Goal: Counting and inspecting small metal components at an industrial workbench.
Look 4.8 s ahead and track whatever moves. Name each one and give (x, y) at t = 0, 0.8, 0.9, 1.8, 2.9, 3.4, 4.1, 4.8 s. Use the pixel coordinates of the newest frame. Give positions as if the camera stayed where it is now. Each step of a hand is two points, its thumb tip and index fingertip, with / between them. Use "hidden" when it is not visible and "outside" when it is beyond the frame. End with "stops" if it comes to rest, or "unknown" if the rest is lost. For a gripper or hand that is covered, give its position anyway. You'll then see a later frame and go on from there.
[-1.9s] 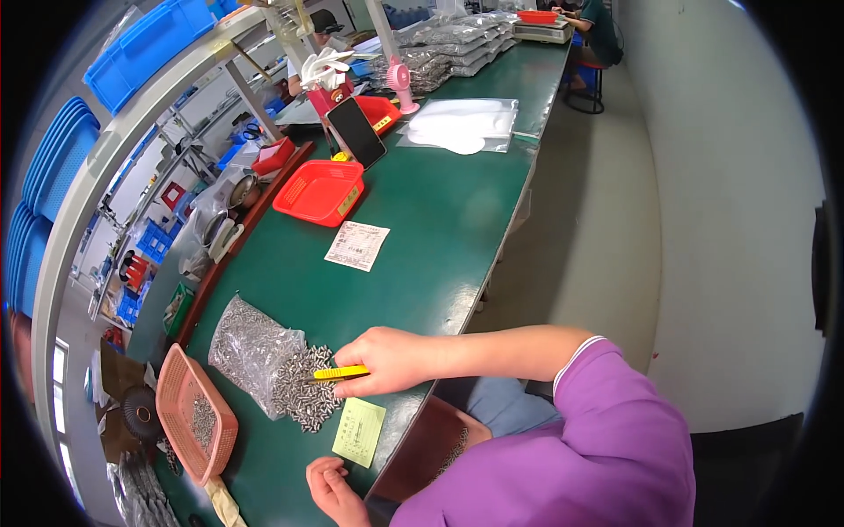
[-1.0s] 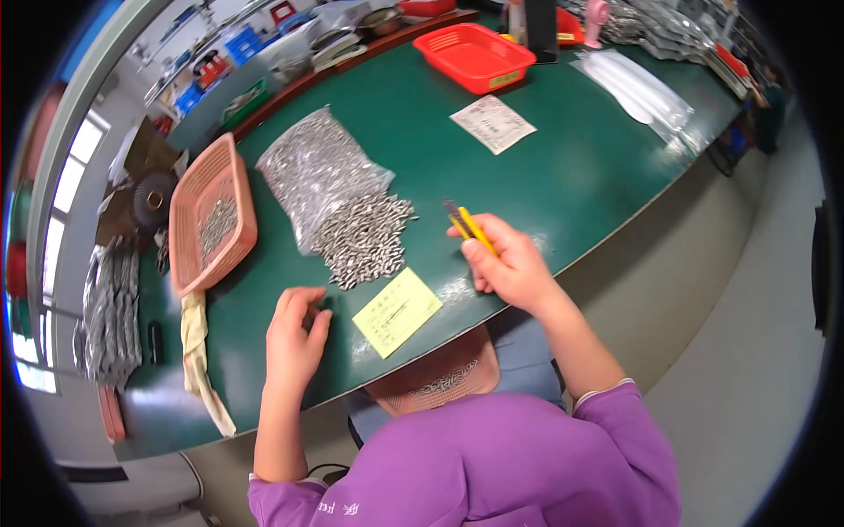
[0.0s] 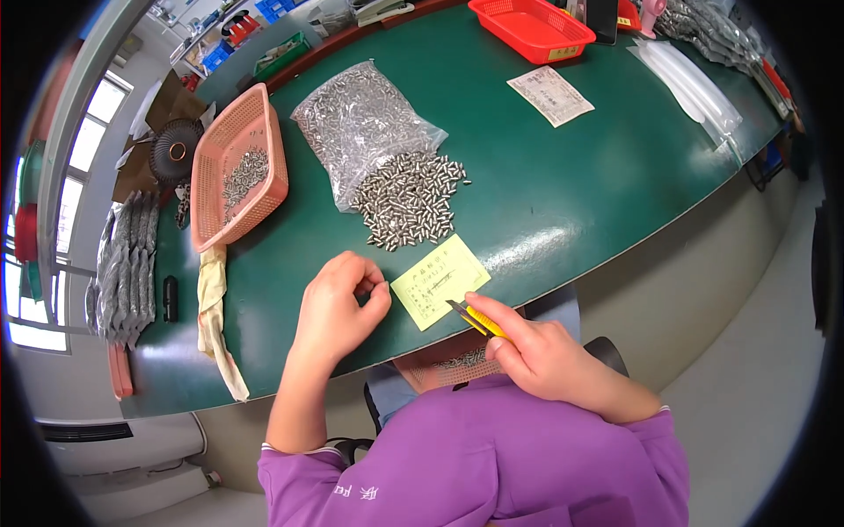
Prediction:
yellow utility knife: (479, 320) (449, 320) (448, 319) (466, 320) (445, 316) (445, 315) (469, 318) (465, 313)
small metal pin: (397, 273) (425, 310) (425, 309) hidden hidden hidden hidden hidden
small metal pin: hidden hidden hidden (393, 248) (426, 304) (425, 305) hidden hidden
left hand: (384, 290)/(375, 285) (418, 315)/(407, 317) (416, 314)/(406, 316) (387, 257)/(381, 255) (419, 312)/(411, 314) (415, 310)/(409, 312) (377, 252)/(373, 246) (396, 303)/(389, 301)
right hand: (494, 343)/(472, 299) (474, 353)/(446, 309) (477, 353)/(444, 310) (488, 342)/(459, 300) (479, 348)/(444, 308) (475, 351)/(443, 308) (486, 341)/(463, 297) (485, 337)/(458, 294)

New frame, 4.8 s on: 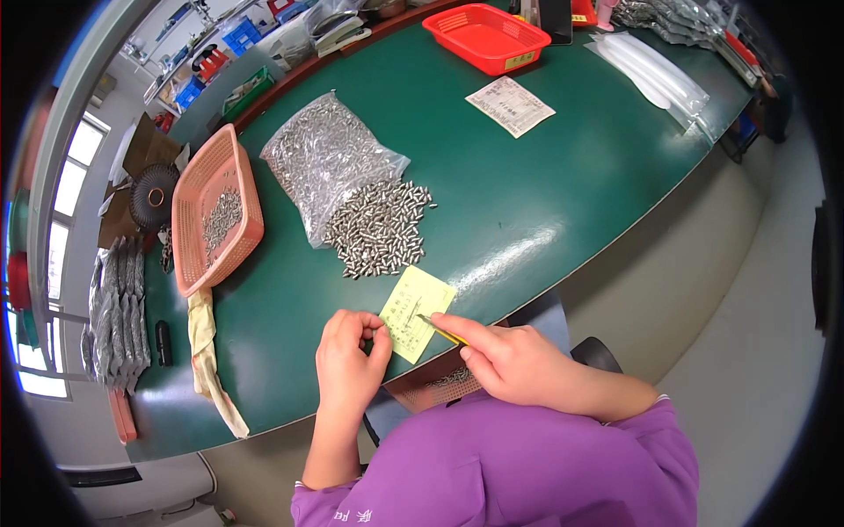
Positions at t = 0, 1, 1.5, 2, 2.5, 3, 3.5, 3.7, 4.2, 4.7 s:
yellow utility knife: (447, 333) (490, 207) (481, 205) stops
right hand: (470, 354)/(438, 316) (488, 231)/(486, 176) (480, 229)/(483, 172) stops

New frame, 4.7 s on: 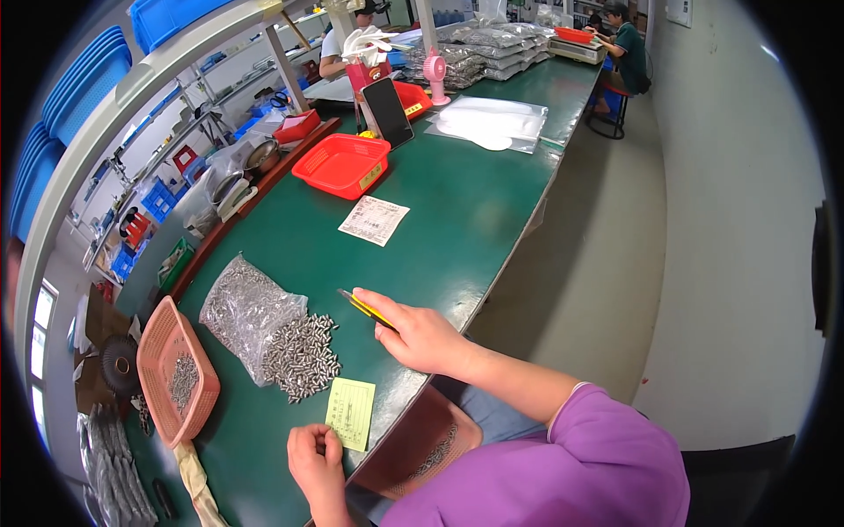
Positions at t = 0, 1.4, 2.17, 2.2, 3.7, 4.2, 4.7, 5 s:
yellow utility knife: (369, 311) (381, 432) (375, 437) (374, 438) (412, 425) (401, 419) (387, 427) (385, 431)
small metal pin: hidden hidden hidden hidden (310, 392) (327, 435) (356, 428) (354, 435)
left hand: (327, 433)/(324, 435) (350, 441)/(344, 441) (354, 443)/(348, 445) (354, 443)/(347, 445) (310, 399)/(303, 395) (327, 440)/(321, 434) (354, 435)/(344, 431) (351, 442)/(343, 438)
right hand: (378, 329)/(360, 286) (413, 442)/(371, 420) (415, 454)/(368, 433) (415, 453)/(367, 433) (433, 433)/(394, 412) (425, 430)/(384, 407) (419, 438)/(381, 417) (419, 444)/(378, 422)

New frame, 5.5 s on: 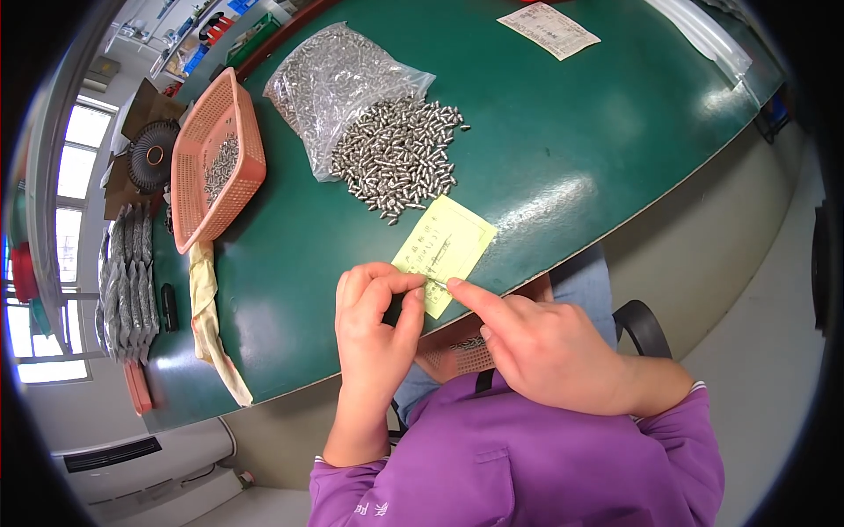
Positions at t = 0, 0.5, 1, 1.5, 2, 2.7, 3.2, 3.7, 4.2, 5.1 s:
yellow utility knife: (459, 294) (455, 295) (454, 294) (450, 291) (484, 298) (482, 291) (462, 300) (458, 301) (455, 303) (494, 290)
small metal pin: hidden hidden hidden hidden (391, 223) (418, 288) (425, 287) (425, 290) (426, 292) hidden
left hand: (412, 292)/(411, 283) (413, 292)/(409, 284) (413, 291)/(409, 286) (411, 291)/(408, 283) (386, 236)/(377, 228) (413, 294)/(407, 283) (416, 295)/(411, 286) (418, 298)/(412, 292) (418, 299)/(409, 297) (375, 222)/(369, 216)
right hand: (494, 332)/(461, 287) (494, 335)/(457, 287) (490, 335)/(458, 284) (489, 332)/(455, 284) (510, 323)/(478, 271) (514, 321)/(477, 273) (498, 334)/(460, 289) (493, 341)/(461, 292) (493, 351)/(455, 298) (514, 322)/(488, 267)

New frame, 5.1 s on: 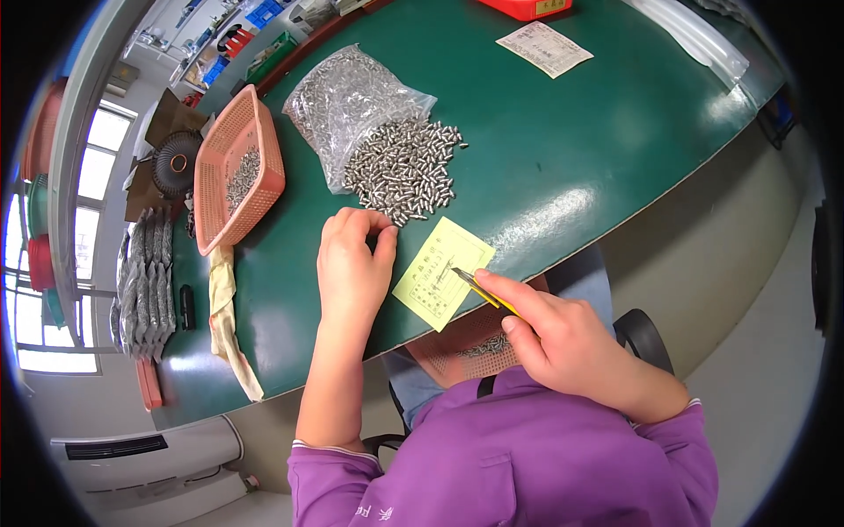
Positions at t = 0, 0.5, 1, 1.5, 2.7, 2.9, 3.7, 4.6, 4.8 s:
yellow utility knife: (488, 292) (491, 287) (497, 291) (470, 303) (452, 309) (451, 307) (486, 297) (457, 308) (455, 304)
small metal pin: (393, 225) (406, 246) (420, 268) (435, 292) (432, 300) (429, 297) hidden hidden hidden
small metal pin: hidden hidden hidden hidden hidden hidden (399, 229) (434, 298) (433, 297)
left hand: (384, 231)/(378, 226) (372, 244)/(364, 233) (378, 248)/(372, 243) (425, 297)/(420, 289) (424, 307)/(415, 304) (422, 307)/(414, 302) (391, 240)/(386, 235) (428, 303)/(418, 305) (427, 302)/(418, 304)
right hand: (508, 323)/(482, 271) (512, 318)/(484, 266) (518, 320)/(492, 269) (504, 334)/(472, 289) (486, 358)/(455, 301) (490, 352)/(455, 300) (511, 329)/(484, 276) (493, 348)/(459, 296) (497, 343)/(457, 294)

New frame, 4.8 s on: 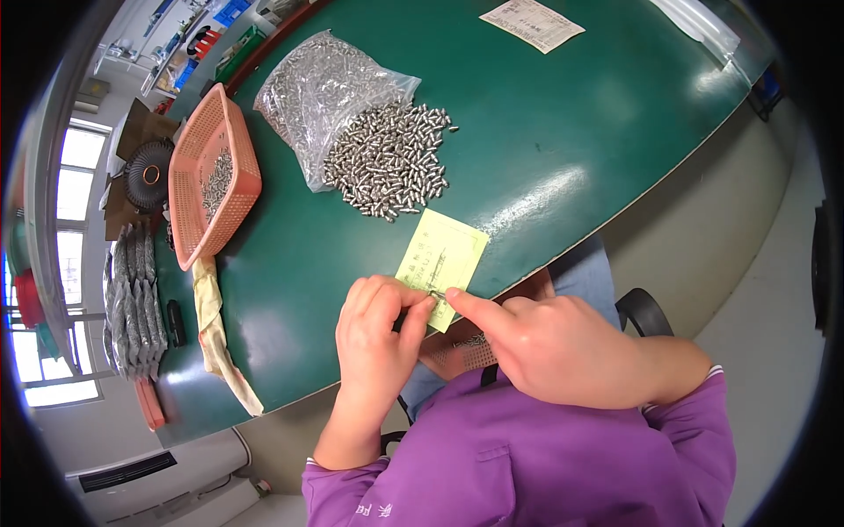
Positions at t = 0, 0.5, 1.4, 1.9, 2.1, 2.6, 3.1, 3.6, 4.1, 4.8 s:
yellow utility knife: (456, 303) (498, 291) (468, 303) (456, 302) (456, 302) (461, 304) (460, 302) (505, 281) (519, 158) (516, 146)
yellow-green paper slip: (442, 266) (442, 266) (442, 266) (442, 266) (442, 266) (442, 266) (442, 266) (442, 266) (455, 253) (453, 244)
small metal pin: hidden (392, 225) (423, 291) (429, 294) (431, 293) (428, 293) (429, 291) hidden hidden hidden
left hand: (425, 301)/(416, 305) (385, 238)/(380, 232) (420, 302)/(412, 293) (420, 301)/(413, 300) (421, 302)/(414, 301) (420, 300)/(411, 300) (417, 300)/(410, 295) (433, 330)/(428, 325) (447, 314)/(407, 252) (409, 220)/(407, 210)
right hand: (503, 340)/(458, 293) (524, 319)/(491, 268) (500, 333)/(466, 285) (496, 342)/(454, 293) (499, 344)/(456, 295) (496, 331)/(457, 289) (495, 333)/(453, 289) (518, 303)/(486, 252) (523, 185)/(498, 126) (521, 171)/(499, 111)

